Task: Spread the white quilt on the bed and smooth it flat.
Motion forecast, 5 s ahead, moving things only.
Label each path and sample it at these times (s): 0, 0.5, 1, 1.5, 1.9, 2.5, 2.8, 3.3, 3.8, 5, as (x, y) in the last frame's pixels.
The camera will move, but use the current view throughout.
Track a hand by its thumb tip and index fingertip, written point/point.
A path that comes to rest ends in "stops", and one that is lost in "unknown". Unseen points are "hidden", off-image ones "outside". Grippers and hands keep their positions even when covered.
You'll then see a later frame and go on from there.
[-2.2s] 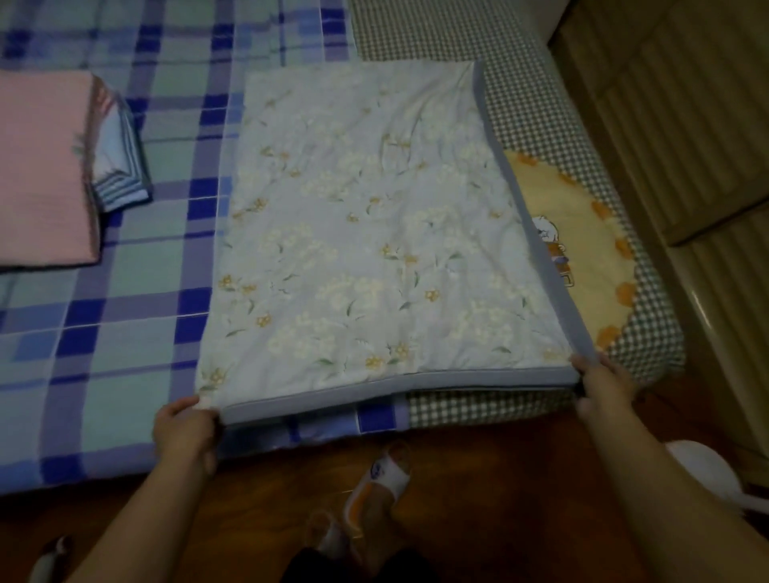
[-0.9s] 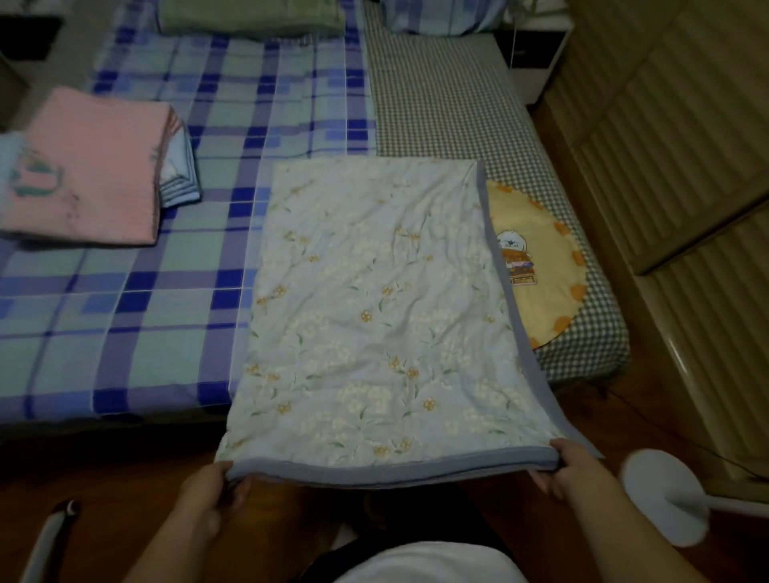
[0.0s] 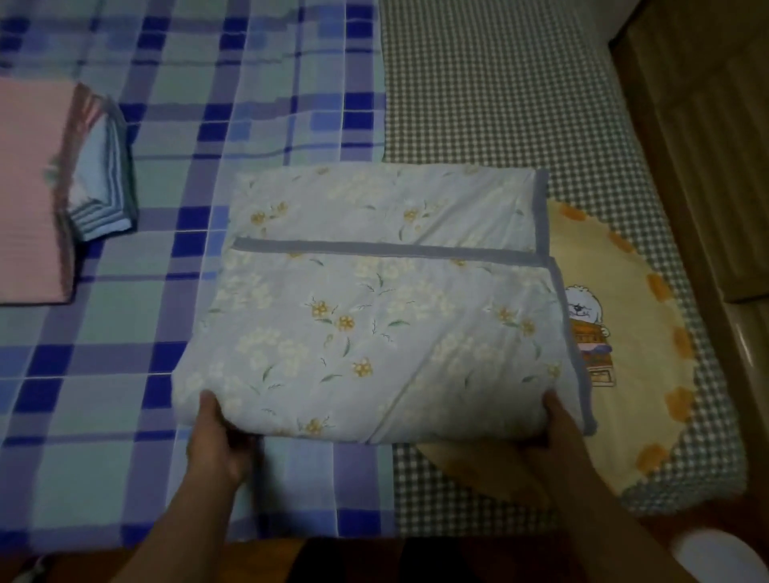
white floral quilt with grey trim: (384, 307) (384, 369) (465, 348) (459, 326) (464, 316) (458, 320) (462, 321) (462, 320) (469, 310) (472, 325)
left hand: (220, 385)/(232, 388) (294, 375)/(290, 368) (527, 280)/(561, 269) (521, 279)/(532, 278) (510, 254)/(519, 254) (543, 258)/(542, 256) (555, 255)/(556, 255) (558, 244)/(555, 243) (568, 266)/(574, 264) (564, 312)/(562, 313)
right hand: (544, 384)/(535, 389) (584, 412)/(606, 428) (554, 357)/(565, 346) (559, 350)/(561, 343) (544, 356)/(544, 334) (556, 366)/(554, 354) (561, 370)/(557, 362) (560, 363)/(563, 354) (561, 370)/(565, 363) (566, 397)/(567, 394)

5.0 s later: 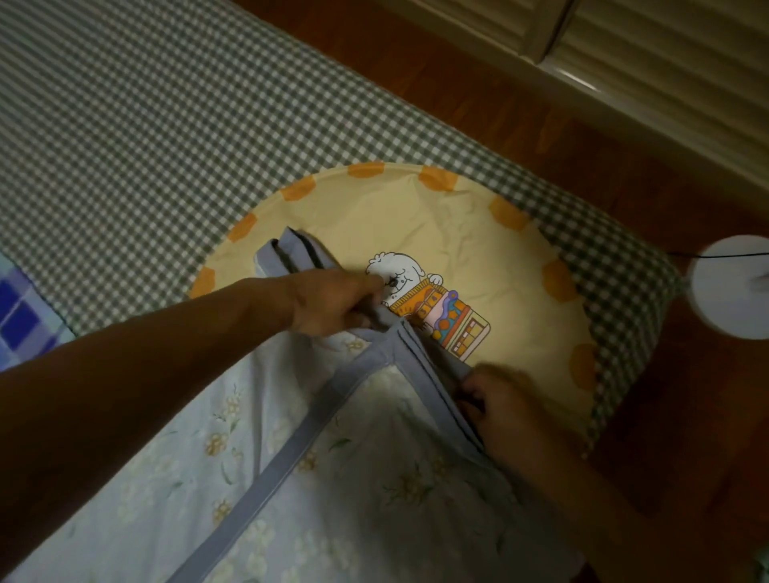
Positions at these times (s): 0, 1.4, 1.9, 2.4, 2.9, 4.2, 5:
white floral quilt with grey trim: (294, 463) (297, 483) (278, 495) (267, 507) (289, 560) (235, 534) (222, 564)
left hand: (375, 321)/(379, 317) (353, 355)/(338, 327) (222, 404)/(185, 379) (225, 402)/(188, 385) outside/(186, 567) (188, 527)/(151, 509) outside
right hand: (458, 401)/(457, 395) (424, 345)/(432, 327) (245, 236)/(292, 230) (260, 223)/(264, 198) (310, 421)/(347, 395) (244, 350)/(248, 300) (191, 431)/(184, 380)

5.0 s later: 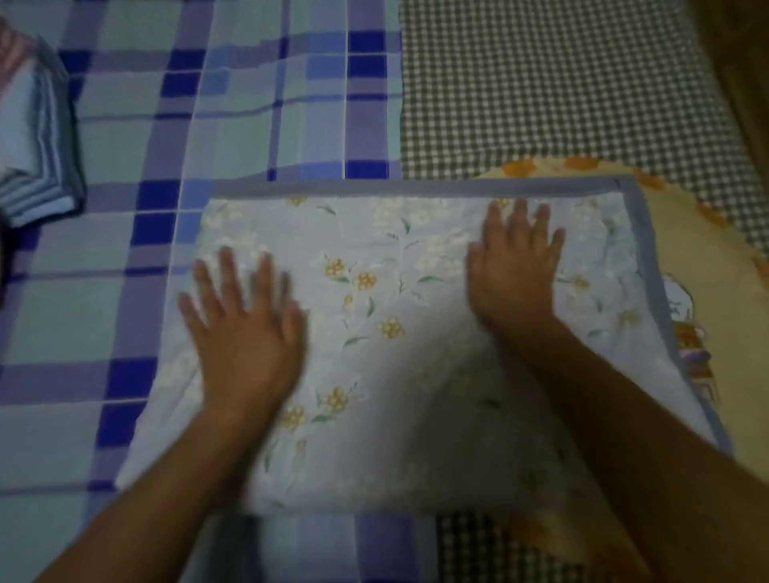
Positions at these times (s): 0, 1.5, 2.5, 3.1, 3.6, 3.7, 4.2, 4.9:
white floral quilt with grey trim: (408, 343) (417, 348) (397, 342) (392, 354) (564, 352) (585, 341) (568, 344) (339, 362)
left hand: (292, 305)/(261, 261) (318, 385)/(287, 339) (216, 323)/(204, 342) (201, 368)/(235, 371) (743, 398)/(685, 342) (671, 387)/(642, 343) (531, 457)/(473, 436) (264, 471)/(219, 425)
right hand: (482, 240)/(506, 206) (530, 221)/(558, 195) (388, 335)/(403, 300) (410, 416)/(399, 402) (638, 296)/(645, 267) (649, 290)/(651, 259) (623, 297)/(660, 299) (437, 435)/(437, 444)

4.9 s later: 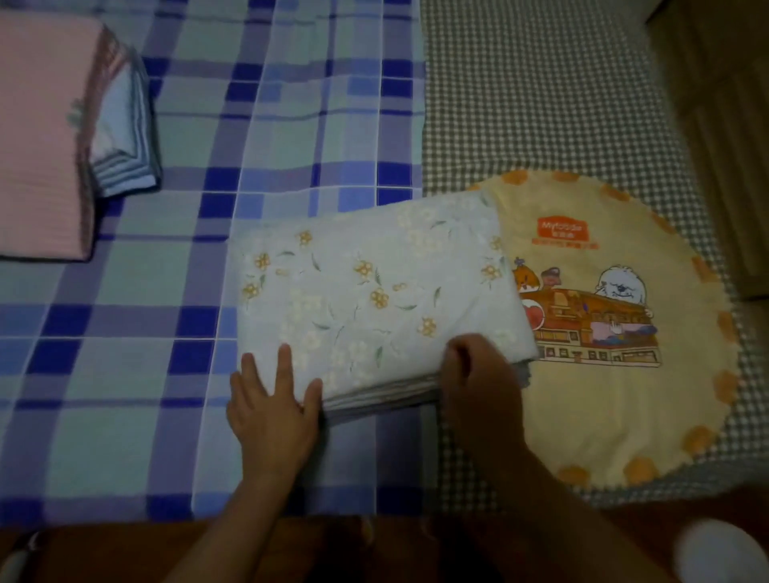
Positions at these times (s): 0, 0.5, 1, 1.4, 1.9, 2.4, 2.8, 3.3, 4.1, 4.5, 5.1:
white floral quilt with grey trim: (379, 301) (372, 305) (379, 304) (381, 315) (379, 312) (381, 318) (374, 324) (426, 302) (552, 306) (543, 293) (543, 293)
left hand: (316, 382)/(282, 348) (265, 391)/(263, 366) (342, 419)/(339, 378) (345, 423)/(338, 414) (419, 303)/(412, 292) (369, 282)/(350, 242) (270, 303)/(239, 298) (301, 269)/(290, 284) (523, 337)/(509, 298) (484, 371)/(440, 339) outside
right hand: (449, 347)/(448, 356) (515, 322)/(528, 325) (525, 342)/(529, 352) (431, 301)/(439, 257) (430, 309)/(446, 270) (399, 257)/(408, 220) (441, 241)/(460, 215) (557, 270)/(563, 276) (619, 330)/(637, 303) (640, 352)/(654, 314) (144, 299)/(167, 290)

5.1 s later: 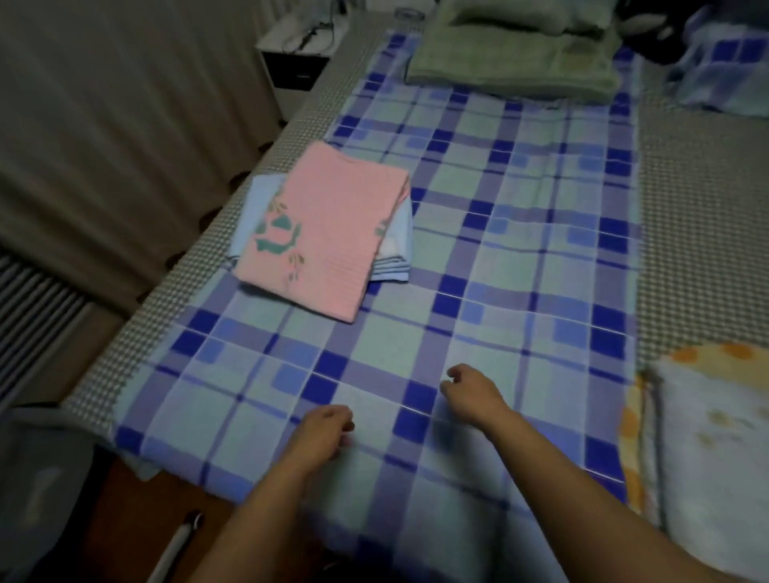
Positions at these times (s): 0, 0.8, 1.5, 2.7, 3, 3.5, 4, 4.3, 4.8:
folded pink towel blanket: (327, 228) (330, 233) (467, 293) (463, 413) (472, 412) outside outside outside outside
left hand: (348, 420)/(353, 432) (288, 257)/(289, 243) (296, 292)/(326, 282) (392, 399)/(366, 370) (395, 407)/(385, 409) outside (736, 496)/(723, 475) (722, 498)/(680, 473) outside
right hand: (443, 389)/(446, 382) (339, 251)/(342, 257) (574, 281)/(570, 264) (542, 385)/(580, 367) (561, 409)/(574, 427) outside outside outside outside

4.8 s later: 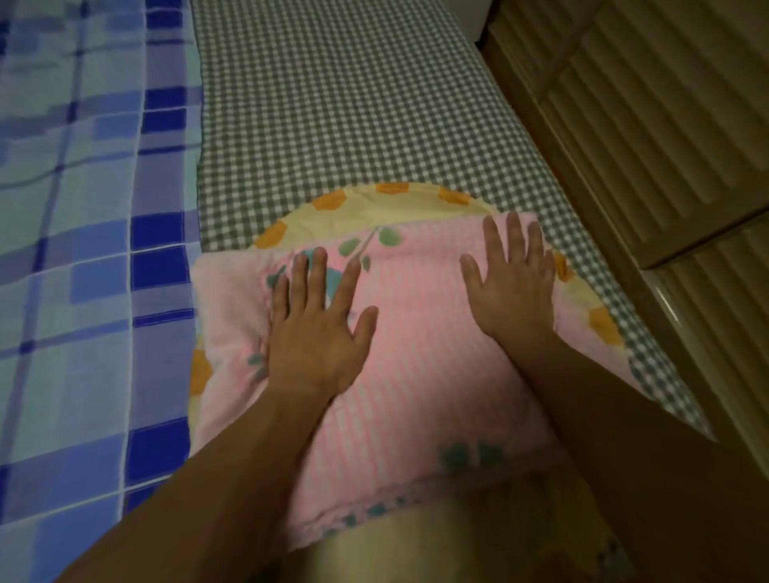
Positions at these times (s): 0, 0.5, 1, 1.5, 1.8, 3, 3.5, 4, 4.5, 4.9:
folded light blue quilt: outside outside outside outside outside outside outside (397, 327) (435, 378) (414, 371)
left hand: (365, 310)/(344, 265) (372, 402)/(351, 344) outside/(6, 554) outside outside outside unknown
right hand: (472, 261)/(496, 228) (500, 360)/(523, 317) (265, 421)/(277, 385) outside outside outside unknown

